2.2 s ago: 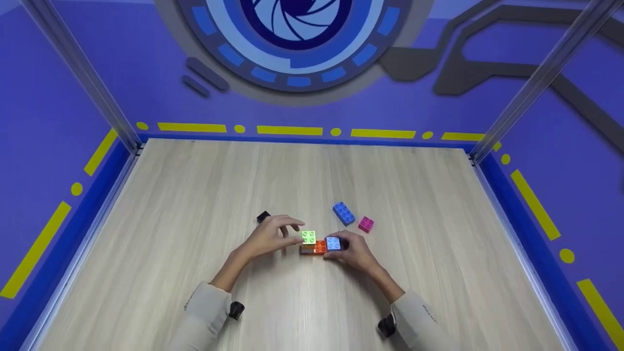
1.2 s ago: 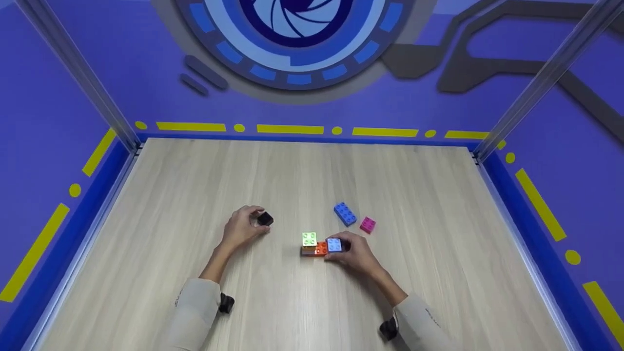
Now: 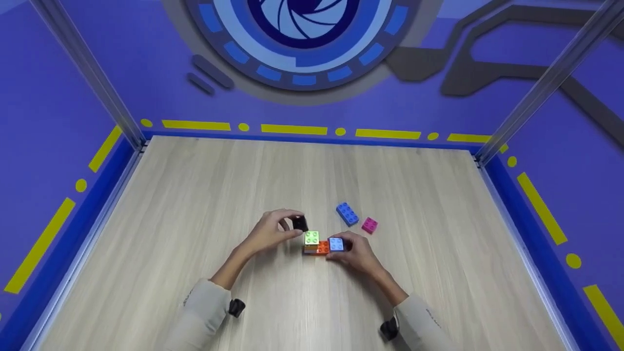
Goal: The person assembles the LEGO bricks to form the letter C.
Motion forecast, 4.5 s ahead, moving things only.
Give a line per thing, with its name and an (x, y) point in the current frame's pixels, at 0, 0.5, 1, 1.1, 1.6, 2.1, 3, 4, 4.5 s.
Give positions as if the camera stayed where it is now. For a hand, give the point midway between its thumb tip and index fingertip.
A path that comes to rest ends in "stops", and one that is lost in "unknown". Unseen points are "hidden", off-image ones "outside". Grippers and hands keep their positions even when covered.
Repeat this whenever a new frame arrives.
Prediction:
black square brick: (299, 223) (308, 231) (311, 234) stops
left hand: (306, 227) (314, 236) (318, 239) (318, 239) (319, 239) (319, 240) (319, 241) (316, 249) (316, 250)
right hand: (332, 250) (332, 251) (333, 250) (332, 250) (332, 250) (332, 251) (332, 251) (337, 250) (361, 224)

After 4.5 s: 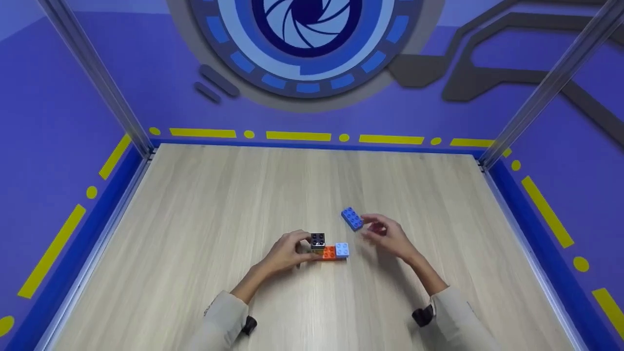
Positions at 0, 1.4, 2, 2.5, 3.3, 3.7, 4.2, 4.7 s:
long blue brick: (352, 218) (345, 221) (344, 223) (346, 223) (348, 227) (347, 228) (339, 233) (335, 235)
right hand: (366, 229) (351, 230) (348, 227) (352, 228) (354, 232) (351, 233) (345, 236) (342, 239)

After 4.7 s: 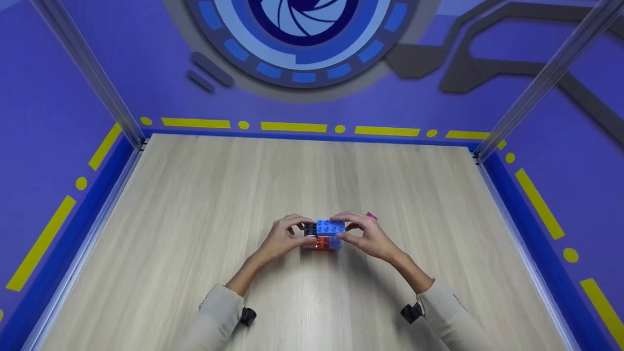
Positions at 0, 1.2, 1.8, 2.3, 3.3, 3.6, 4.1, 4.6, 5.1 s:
right hand: (338, 231) (331, 232) (329, 232) (324, 233) (324, 232) (341, 222) (374, 220) (371, 223) (368, 223)

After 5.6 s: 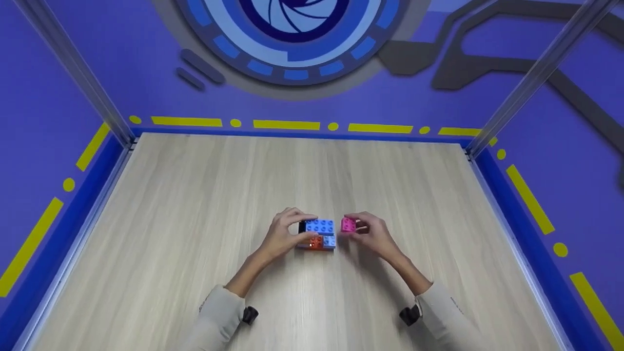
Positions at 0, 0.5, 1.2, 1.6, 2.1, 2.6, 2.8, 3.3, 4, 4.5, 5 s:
pink square brick: (348, 225) (340, 229) stops
right hand: (350, 229) (340, 234) (336, 235) stops

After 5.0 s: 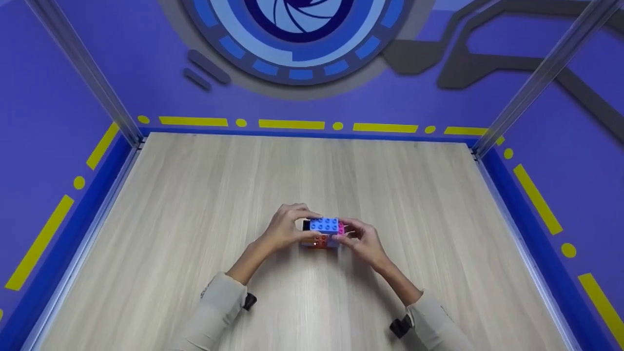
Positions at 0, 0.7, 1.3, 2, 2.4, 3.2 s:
black square brick: (306, 225) (306, 225) (307, 219) (307, 213) stops
long blue brick: (324, 225) (325, 225) (324, 216) (318, 203) stops
pink square brick: (341, 228) (341, 231) (338, 222) (331, 209) stops
left hand: (325, 229) (315, 230) (312, 224) (308, 226) stops
right hand: (339, 232) (351, 240) (341, 247) (335, 240) (333, 239) (332, 235)

